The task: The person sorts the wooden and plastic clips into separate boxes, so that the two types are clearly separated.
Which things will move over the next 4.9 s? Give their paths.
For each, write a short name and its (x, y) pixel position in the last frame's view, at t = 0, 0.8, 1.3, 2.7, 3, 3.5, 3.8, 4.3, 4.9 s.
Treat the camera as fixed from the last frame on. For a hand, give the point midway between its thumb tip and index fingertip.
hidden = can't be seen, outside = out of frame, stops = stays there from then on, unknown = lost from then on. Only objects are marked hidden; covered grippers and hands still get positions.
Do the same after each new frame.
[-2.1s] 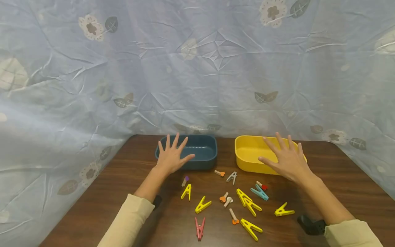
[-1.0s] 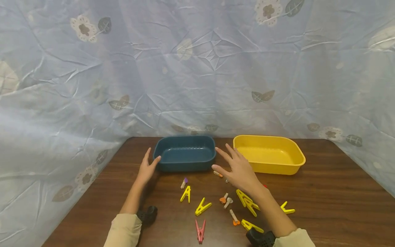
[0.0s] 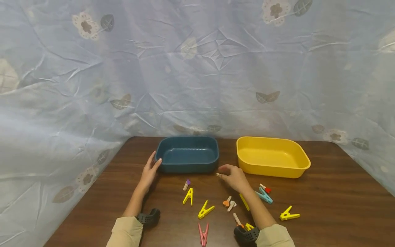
wooden clip with orange heart: (220, 176) (222, 175) (221, 173) (214, 157) (209, 152) (205, 154) stops
right hand: (218, 172) (222, 175) (221, 171) (213, 156) (207, 152) (204, 154) stops

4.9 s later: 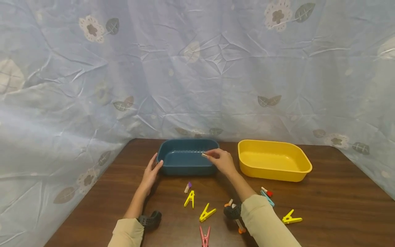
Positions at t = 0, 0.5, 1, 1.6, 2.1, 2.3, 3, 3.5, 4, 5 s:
wooden clip with purple heart: (188, 187) (188, 187) (188, 187) (187, 188) (190, 186) (190, 186) (191, 187) (194, 186) (197, 182) (201, 170)
right hand: (206, 155) (206, 154) (197, 159) (186, 185) (190, 185) (191, 186) (191, 188) (193, 185) (197, 183) (201, 170)

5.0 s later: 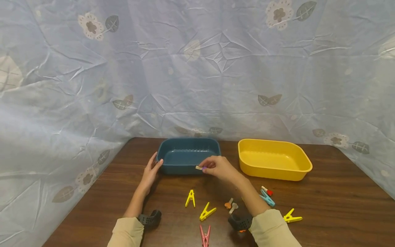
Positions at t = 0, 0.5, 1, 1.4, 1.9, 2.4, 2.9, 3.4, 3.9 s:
wooden clip with purple heart: (201, 169) (203, 158) (204, 155) stops
right hand: (201, 169) (203, 159) (204, 155) stops

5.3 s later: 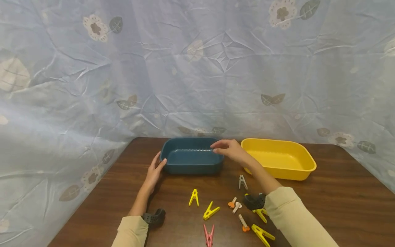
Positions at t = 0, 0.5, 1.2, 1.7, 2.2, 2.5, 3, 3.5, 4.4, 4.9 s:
wooden clip with red heart: (271, 191) (271, 191) (271, 190) (271, 189) (271, 189) (271, 189) (271, 188) (271, 186) (265, 181) (258, 176)
right hand: (212, 149) (248, 168) (270, 186) (270, 189) (271, 189) (270, 187) (271, 186) (270, 185) (265, 180) (258, 176)

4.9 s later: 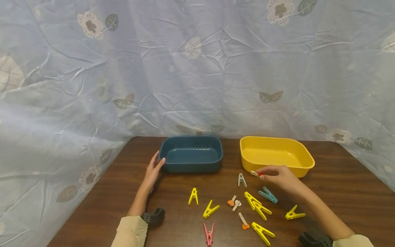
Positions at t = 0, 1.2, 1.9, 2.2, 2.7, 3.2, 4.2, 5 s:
wooden clip with red heart: (257, 174) (233, 160) (216, 155) (211, 153) stops
right hand: (257, 174) (233, 160) (217, 156) (212, 154) (209, 153) stops

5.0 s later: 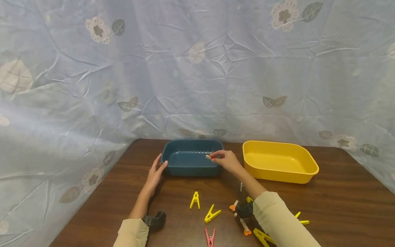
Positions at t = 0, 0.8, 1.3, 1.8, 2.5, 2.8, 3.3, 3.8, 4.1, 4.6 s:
wooden clip with orange heart: (234, 207) (234, 207) (234, 207) (234, 207) (233, 207) (233, 203) (232, 204) (232, 203) (232, 199) (232, 194)
right hand: (210, 158) (210, 158) (212, 158) (221, 177) (232, 204) (232, 203) (232, 203) (233, 201) (233, 199) (233, 194)

